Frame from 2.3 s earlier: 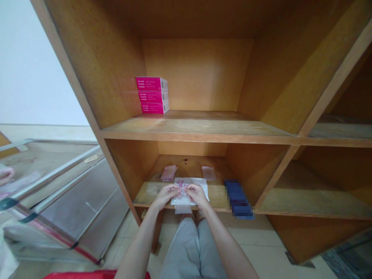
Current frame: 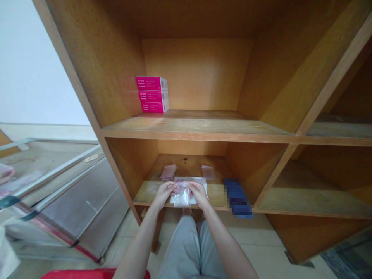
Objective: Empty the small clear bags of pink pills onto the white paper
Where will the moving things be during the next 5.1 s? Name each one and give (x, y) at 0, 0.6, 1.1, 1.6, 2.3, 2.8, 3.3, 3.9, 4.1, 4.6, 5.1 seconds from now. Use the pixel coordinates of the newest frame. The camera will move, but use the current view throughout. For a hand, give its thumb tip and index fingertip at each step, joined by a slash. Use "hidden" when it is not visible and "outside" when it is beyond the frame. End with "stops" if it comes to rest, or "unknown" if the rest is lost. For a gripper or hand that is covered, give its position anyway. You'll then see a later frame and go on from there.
small clear plastic bag: (181, 194) (180, 185) (200, 166) (207, 169) stops
small clear plastic bag: (169, 171) (169, 171) (169, 171) (169, 171) (169, 171) (169, 171) (170, 170) (161, 162) (164, 161) (173, 171) (174, 175)
left hand: (177, 185)/(178, 186) (174, 181)/(174, 182) (174, 182)/(175, 184) (174, 182)/(175, 184) (177, 184)/(177, 187) (170, 179)/(170, 178) (171, 174)/(171, 173) (157, 161)/(158, 160) (157, 160)/(157, 158) (163, 168)/(164, 168) (166, 172)/(162, 170)
right hand: (189, 183)/(185, 186) (188, 185)/(186, 180) (202, 167)/(205, 162) (208, 171)/(210, 168) (195, 176)/(194, 170) (195, 179)/(194, 174) (195, 180)/(194, 174) (197, 179)/(195, 174) (197, 177)/(195, 172) (183, 171)/(181, 170) (182, 175)/(181, 175)

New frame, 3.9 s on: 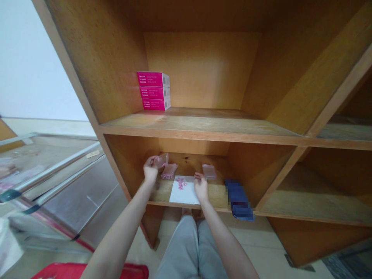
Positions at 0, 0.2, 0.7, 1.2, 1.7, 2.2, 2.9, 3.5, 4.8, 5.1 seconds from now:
small clear plastic bag: (161, 160) (164, 159) (173, 170) (174, 174) (174, 176) (176, 177) (176, 178) (177, 178) (173, 176) (172, 177)
left hand: (158, 159)/(159, 158) (157, 158)/(158, 156) (163, 167)/(164, 166) (166, 171)/(162, 168) (170, 178)/(174, 178) (177, 176)/(176, 178) (176, 177)/(175, 178) (175, 177)/(175, 178) (172, 181)/(172, 176) (174, 182)/(176, 170)
right hand: (197, 179)/(195, 173) (198, 177)/(196, 172) (183, 170)/(182, 169) (182, 174)/(181, 174) (179, 176)/(176, 177) (178, 177)/(175, 179) (179, 176)/(177, 178) (182, 175)/(178, 174) (179, 172)/(178, 175) (178, 175)/(177, 179)

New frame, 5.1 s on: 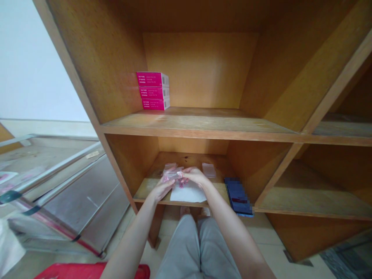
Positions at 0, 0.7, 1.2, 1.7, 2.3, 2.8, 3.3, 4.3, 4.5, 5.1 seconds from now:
small clear plastic bag: (173, 176) (172, 177) (172, 178) (173, 179) (178, 179) (180, 177) (180, 177) (174, 179) (174, 179) (176, 176)
left hand: (175, 181)/(176, 169) (172, 177)/(172, 171) (173, 179)/(173, 172) (175, 180)/(175, 173) (182, 180)/(181, 174) (185, 181)/(183, 172) (184, 181)/(182, 172) (174, 179)/(173, 172) stops
right hand: (178, 174)/(177, 178) (191, 165)/(189, 165) (194, 170)/(189, 166) (196, 170)/(189, 166) (194, 170)/(185, 168) (192, 170)/(185, 168) (194, 170)/(186, 169) (190, 172)/(189, 170) (187, 172)/(188, 172) (181, 177)/(187, 175)

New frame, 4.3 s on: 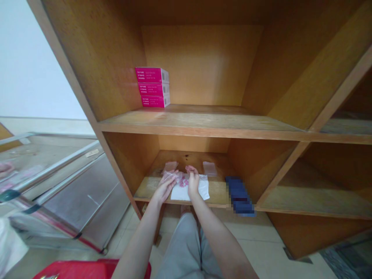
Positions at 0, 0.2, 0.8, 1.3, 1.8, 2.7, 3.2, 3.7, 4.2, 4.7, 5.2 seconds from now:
small clear plastic bag: (174, 178) (175, 177) (177, 174) (180, 175) (183, 174) (181, 183) (181, 183) (180, 185) (180, 188) stops
left hand: (175, 178)/(174, 171) (175, 178)/(174, 170) (174, 178)/(175, 170) (173, 176)/(176, 171) (171, 175)/(175, 173) (176, 180)/(176, 181) (176, 180)/(174, 181) (177, 181)/(177, 179) stops
right hand: (191, 170)/(189, 169) (188, 171)/(189, 171) (182, 176)/(187, 173) (188, 175)/(191, 171) (194, 173)/(195, 170) (186, 178)/(187, 183) (186, 177)/(187, 182) (184, 178)/(185, 184) (183, 181)/(181, 182) (181, 181)/(179, 181) (179, 178)/(180, 184)

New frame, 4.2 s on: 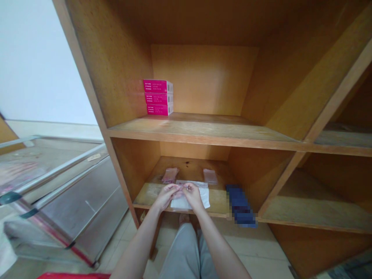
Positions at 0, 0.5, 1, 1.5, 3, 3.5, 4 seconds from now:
small clear plastic bag: (180, 195) (179, 197) (180, 197) (182, 191) hidden (209, 175) (212, 176)
left hand: (179, 189)/(179, 188) (180, 189)/(179, 188) (178, 188)/(180, 187) (177, 186)/(177, 185) (171, 184)/(173, 182) stops
right hand: (183, 188)/(182, 189) (182, 189)/(180, 188) (180, 185)/(181, 191) (183, 180)/(184, 187) unknown

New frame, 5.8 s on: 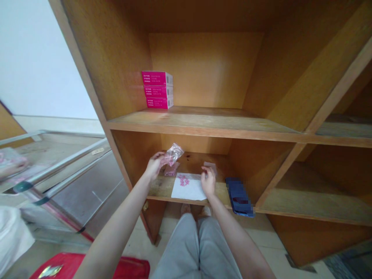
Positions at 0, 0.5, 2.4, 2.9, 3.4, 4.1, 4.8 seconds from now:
small clear plastic bag: (172, 155) (181, 164) (182, 164) (182, 165) (182, 165) (179, 165) (179, 172)
left hand: (167, 157)/(165, 155) (174, 163)/(174, 162) (183, 165)/(182, 165) (182, 166)/(183, 167) (181, 165)/(181, 167) (175, 168)/(171, 162) (181, 180)/(183, 171)
right hand: (205, 172)/(201, 168) (190, 159)/(189, 159) (186, 167)/(186, 169) (185, 166)/(184, 168) (188, 165)/(184, 163) (186, 165)/(184, 165) (185, 168)/(182, 168)

